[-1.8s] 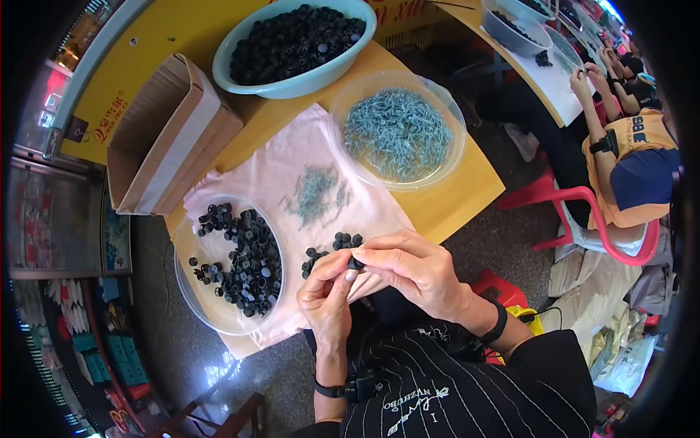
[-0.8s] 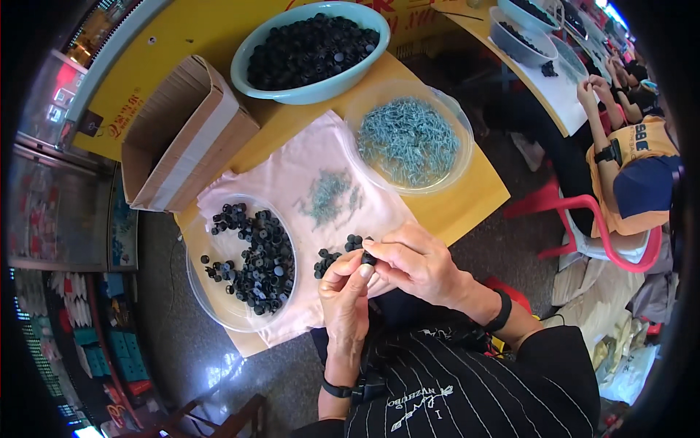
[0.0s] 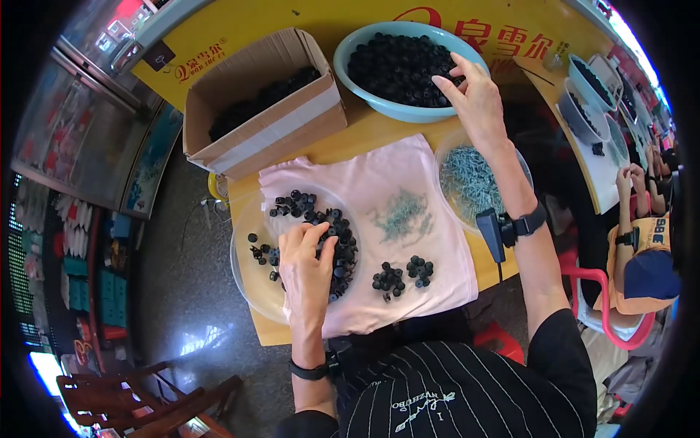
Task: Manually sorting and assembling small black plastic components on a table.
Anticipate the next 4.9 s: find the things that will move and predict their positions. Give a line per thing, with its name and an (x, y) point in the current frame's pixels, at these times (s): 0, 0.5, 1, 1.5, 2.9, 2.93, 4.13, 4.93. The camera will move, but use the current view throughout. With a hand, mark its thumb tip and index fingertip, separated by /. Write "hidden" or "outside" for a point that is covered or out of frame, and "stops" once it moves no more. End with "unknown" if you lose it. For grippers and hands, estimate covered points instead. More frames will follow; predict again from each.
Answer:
small black plastic insert: hidden hidden (429, 284) (438, 262) (432, 278) (431, 277) (438, 285) (454, 265)
left hand: (331, 240)/(324, 226) (342, 247)/(334, 236) (421, 291)/(428, 274) (389, 248)/(390, 243) (418, 288)/(420, 277) (417, 287)/(420, 275) (406, 270)/(405, 254) (419, 283)/(412, 263)
right hand: (439, 79)/(448, 60) (410, 239)/(406, 217) (441, 283)/(427, 279) (445, 271)/(439, 259) (439, 286)/(432, 273) (437, 286)/(430, 273) (442, 297)/(442, 281) (459, 271)/(454, 263)

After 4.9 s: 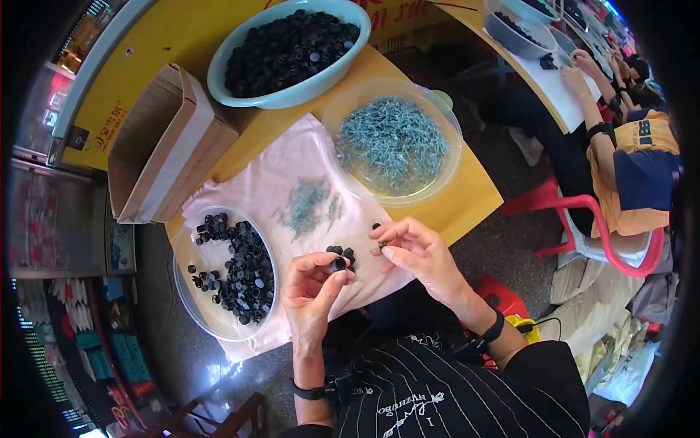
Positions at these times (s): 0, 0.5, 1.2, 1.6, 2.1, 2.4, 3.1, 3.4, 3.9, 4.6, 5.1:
small black plastic insert: (382, 245) (378, 253) (359, 270) (334, 284) (335, 278) hidden hidden hidden hidden hidden hidden
black plastic cap: (338, 264) (336, 276) (337, 284) (323, 287) (327, 282) (327, 282) (339, 276) (339, 269) (346, 261) (297, 36) hidden
left hand: (343, 276)/(328, 257) (338, 288)/(327, 268) (337, 298)/(324, 279) (321, 297)/(312, 277) (328, 295)/(311, 277) (330, 292)/(316, 280) (343, 288)/(331, 277) (341, 284)/(329, 273) (343, 274)/(335, 263) (231, 305)/(229, 291) (242, 305)/(239, 293)
right hand: (389, 251)/(383, 242) (386, 263)/(377, 246) (373, 270)/(357, 259) (346, 297)/(339, 275) (343, 290)/(337, 271) (350, 292)/(335, 272) (354, 279)/(345, 264) (352, 279)/(342, 259) (357, 271)/(348, 255) (297, 45)/(309, 30) (371, 234)/(372, 224)

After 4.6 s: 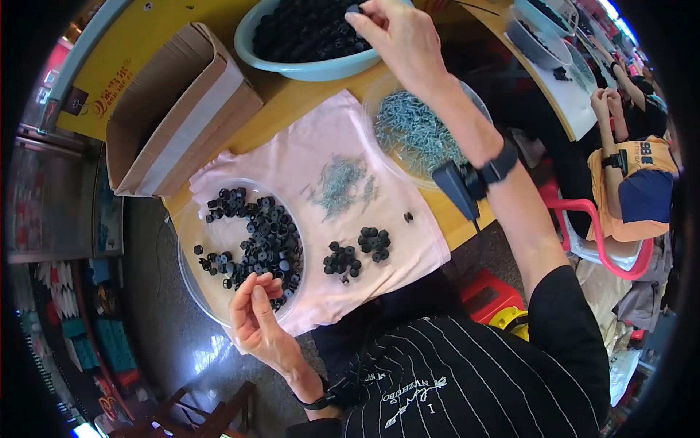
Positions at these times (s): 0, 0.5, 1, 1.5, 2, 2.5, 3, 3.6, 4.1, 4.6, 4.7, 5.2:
small black plastic insert: (408, 217) (405, 222) (403, 228) (405, 235) (408, 244) (399, 257) (393, 259) (389, 248) (388, 253) (397, 265) (397, 265) (389, 280)
black plastic cap: hidden hidden hidden hidden hidden hidden hidden hidden hidden (242, 218) (245, 221) (370, 277)
left hand: (254, 290)/(251, 274) (265, 290)/(261, 276) (358, 214)/(356, 207) (355, 214)/(351, 209) (389, 262)/(382, 256) (383, 269)/(377, 263) (381, 273)/(376, 264) (281, 247)/(267, 227) (247, 240)/(235, 229) (244, 226)/(235, 213) (250, 230)/(243, 218) (372, 288)/(355, 266)
right hand: (354, 20)/(365, 8) (408, 218)/(410, 208) (404, 235)/(403, 221) (410, 239)/(399, 221) (421, 244)/(402, 232) (412, 255)/(394, 245) (407, 257)/(391, 247) (399, 249)/(391, 239) (398, 257)/(390, 247) (405, 269)/(396, 257) (406, 270)/(396, 259) (396, 286)/(389, 271)

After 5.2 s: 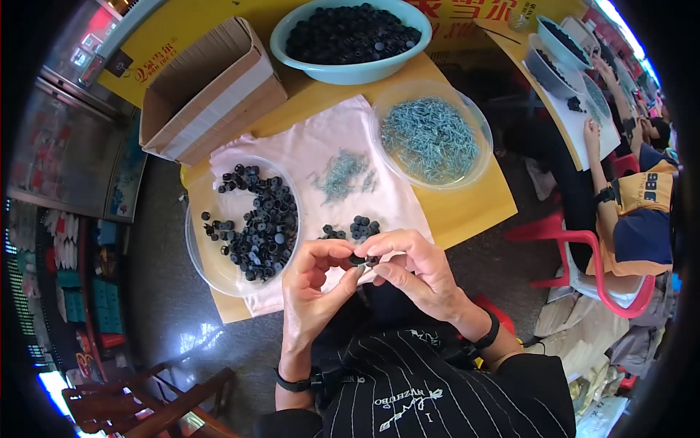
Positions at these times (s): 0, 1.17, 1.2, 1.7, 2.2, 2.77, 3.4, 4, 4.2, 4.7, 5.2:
small black plastic insert: (372, 260) (359, 249) (359, 249) (363, 252) hidden hidden hidden hidden hidden hidden hidden
black plastic cap: (357, 260) (343, 253) (344, 253) (354, 252) (363, 249) (365, 248) (365, 252) (368, 251) (369, 247) (372, 252) (375, 253)
left hand: (358, 272)/(345, 246) (335, 260)/(336, 243) (336, 260)/(337, 242) (350, 262)/(344, 244) (357, 261)/(354, 245) (357, 258)/(357, 243) (354, 262)/(356, 247) (357, 259)/(359, 250) (357, 256)/(359, 249) (361, 264)/(361, 252) (364, 266)/(364, 246)
right hand: (379, 270)/(374, 253) (367, 258)/(362, 241) (367, 259)/(363, 241) (371, 259)/(368, 241) (381, 256)/(374, 235) (380, 253)/(378, 237) (384, 257)/(371, 241) (379, 262)/(375, 237) (380, 256)/(374, 235) (384, 261)/(376, 238) (393, 260)/(383, 242)

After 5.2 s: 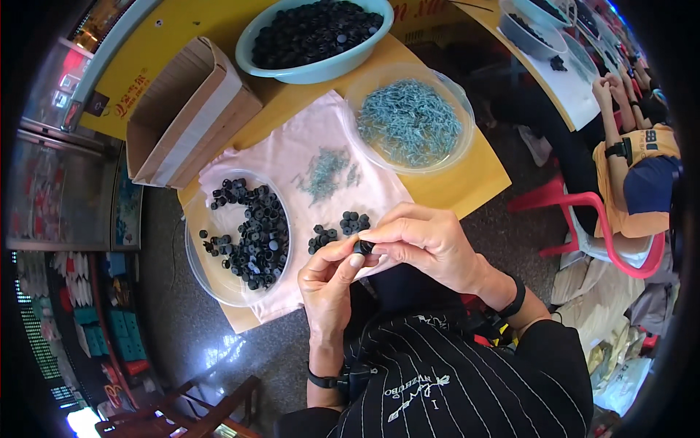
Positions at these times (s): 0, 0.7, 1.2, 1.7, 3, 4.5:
black plastic cap: (363, 247) (361, 242) (361, 243) (364, 237) (366, 229) (344, 261)
left hand: (356, 261)/(352, 242) (356, 255)/(350, 242) (359, 257)/(349, 244) (363, 251)/(354, 240) (360, 242)/(353, 231) (333, 268)/(350, 255)
right hand: (382, 251)/(368, 235) (377, 251)/(368, 232) (374, 251)/(364, 228) (376, 247)/(368, 224) (377, 237)/(371, 221) (356, 264)/(348, 253)

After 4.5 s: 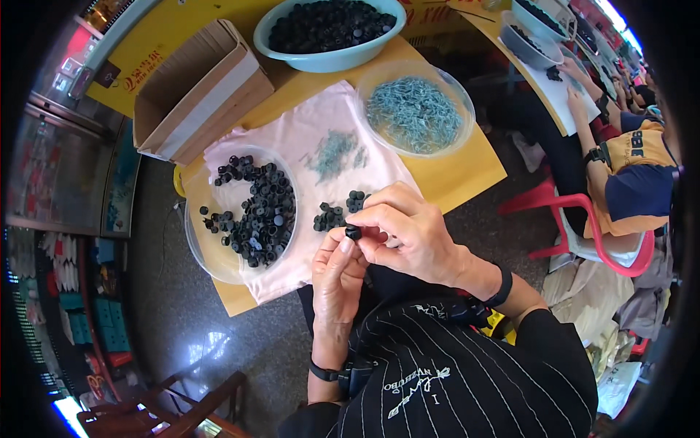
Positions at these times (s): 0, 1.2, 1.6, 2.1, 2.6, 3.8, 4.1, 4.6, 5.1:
black plastic cap: (353, 232) (372, 15) hidden hidden hidden hidden hidden hidden hidden
small black plastic insert: hidden hidden hidden (353, 193) (347, 236) (379, 192) (377, 199) (372, 210) (372, 212)
left hand: (341, 239)/(357, 229) (238, 224)/(237, 219) (240, 216)/(239, 204) (249, 214)/(248, 209) (340, 244)/(343, 224) (341, 203)/(337, 193) (361, 214)/(359, 204) (360, 224)/(361, 213) (366, 225)/(365, 214)
right hand: (365, 235)/(359, 221) (369, 22)/(376, 14) (373, 74)/(368, 61) (371, 206)/(359, 195) (354, 233)/(346, 229) (388, 196)/(374, 192) (388, 197)/(372, 195) (383, 210)/(369, 204) (380, 216)/(366, 209)

